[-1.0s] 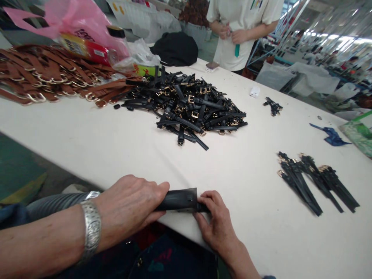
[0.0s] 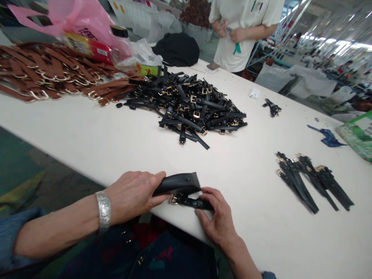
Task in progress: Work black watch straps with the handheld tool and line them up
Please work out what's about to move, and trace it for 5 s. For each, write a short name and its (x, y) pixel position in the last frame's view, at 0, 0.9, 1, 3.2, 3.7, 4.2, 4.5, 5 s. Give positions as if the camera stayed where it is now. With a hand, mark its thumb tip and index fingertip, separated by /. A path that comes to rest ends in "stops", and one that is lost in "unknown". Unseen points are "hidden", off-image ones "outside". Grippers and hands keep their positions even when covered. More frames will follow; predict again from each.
black handheld electric trimmer: (173, 184) (153, 193) (152, 195) (129, 184) (145, 181) (164, 183) (166, 180) (167, 178)
black strap with gold buckle: (196, 203) (197, 204) (197, 203) (311, 193) stops
black strap with gold buckle: hidden hidden hidden (191, 126) (206, 189) stops
left hand: (164, 193)/(157, 189) (139, 199)/(134, 199) (141, 200)/(136, 200) (114, 193)/(112, 195) (131, 187)/(127, 188) (157, 192)/(151, 187) (158, 189)/(151, 184) (159, 188)/(151, 184)
right hand: (200, 209)/(198, 199) (199, 211)/(197, 202) (199, 210)/(197, 202) (186, 129)/(189, 123) (215, 197)/(207, 187) (197, 191)/(193, 184) (194, 192)/(193, 186) (198, 191)/(192, 186)

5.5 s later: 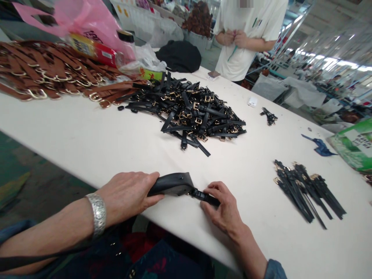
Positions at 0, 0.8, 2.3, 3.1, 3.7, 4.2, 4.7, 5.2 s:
black handheld electric trimmer: (167, 184) (165, 184) (170, 179) (172, 175) (185, 187) (172, 172) (183, 189) (167, 188)
left hand: (161, 194)/(153, 188) (157, 194)/(149, 188) (160, 187)/(153, 182) (162, 185)/(155, 180) (175, 193)/(171, 189) (164, 182)/(156, 177) (168, 195)/(165, 192) (153, 196)/(147, 193)
right hand: (204, 200)/(201, 195) (200, 190)/(198, 195) (201, 199)/(199, 196) (206, 203)/(201, 192) stops

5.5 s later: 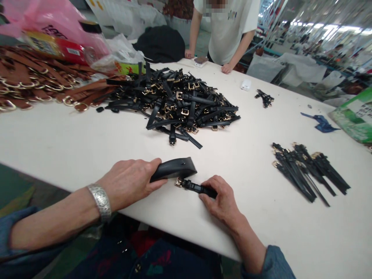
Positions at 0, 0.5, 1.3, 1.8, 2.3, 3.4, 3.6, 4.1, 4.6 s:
black handheld electric trimmer: (170, 169) (181, 179) (180, 183) (172, 168) hidden (167, 190) (159, 190) (177, 188) (154, 194)
black strap with gold buckle: (201, 189) (209, 190) (209, 192) (203, 189) (200, 188) (204, 199) (201, 199) (207, 199) (202, 201)
left hand: (163, 179)/(154, 173) (172, 187)/(168, 181) (171, 191)/(165, 186) (162, 181)/(154, 175) unknown
right hand: (204, 194)/(202, 190) (205, 192)/(206, 191) (203, 192)/(207, 194) (203, 193)/(204, 191) (201, 190)/(198, 190) (199, 200)/(202, 205) stops

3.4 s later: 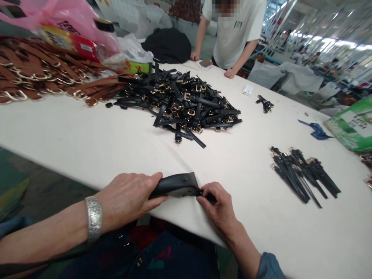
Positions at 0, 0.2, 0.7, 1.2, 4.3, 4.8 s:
black handheld electric trimmer: (171, 185) (165, 185) (181, 184) (160, 189) hidden hidden
black strap with gold buckle: (194, 137) (194, 137) (194, 137) (194, 137) (213, 185) (207, 186)
left hand: (161, 194)/(155, 188) (155, 196)/(148, 191) (172, 191)/(165, 186) (148, 197)/(140, 197) unknown
right hand: (202, 196)/(204, 201) (202, 197)/(205, 202) (203, 196)/(207, 201) (201, 198)/(205, 202) (210, 189)/(207, 179) (199, 186)/(195, 183)

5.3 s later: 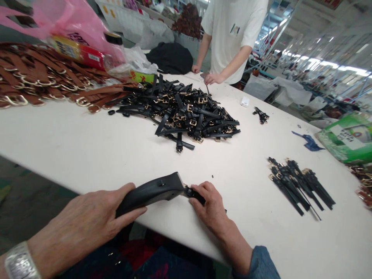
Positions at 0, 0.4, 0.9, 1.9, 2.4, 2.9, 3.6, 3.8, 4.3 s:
black handheld electric trimmer: (150, 193) (167, 193) (165, 191) (163, 190) (176, 185) (187, 181) (160, 195) (158, 198) (159, 199)
black strap with gold buckle: (201, 198) (202, 199) (205, 203) (202, 203) (204, 203) (204, 202) (202, 203) (201, 205) (202, 207)
left hand: (137, 203)/(128, 204) (158, 203)/(148, 203) (157, 201)/(148, 200) (152, 199)/(143, 197) unknown
right hand: (193, 199)/(187, 189) (195, 199)/(193, 195) (200, 204)/(198, 200) (199, 204)/(199, 204) (200, 202)/(199, 201) (199, 204)/(200, 203) (205, 201)/(196, 199) (199, 212)/(195, 199) (191, 209)/(188, 202)

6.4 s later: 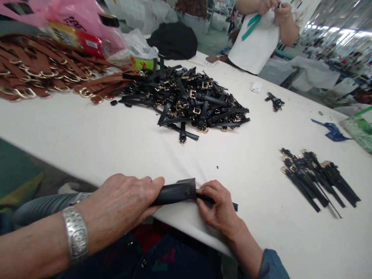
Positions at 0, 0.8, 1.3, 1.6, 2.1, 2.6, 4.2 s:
black handheld electric trimmer: (169, 193) (164, 189) (176, 186) (161, 186) (171, 186) (180, 180) hidden
left hand: (150, 200)/(154, 196) (151, 196)/(148, 193) (164, 193)/(159, 190) (147, 192)/(145, 189) (157, 193)/(154, 191) (164, 190)/(157, 186) unknown
right hand: (200, 199)/(195, 197) (199, 187)/(198, 195) (205, 192)/(202, 191) (198, 197)/(194, 192) (202, 198)/(196, 191) (205, 200)/(201, 195) (210, 203)/(208, 198)

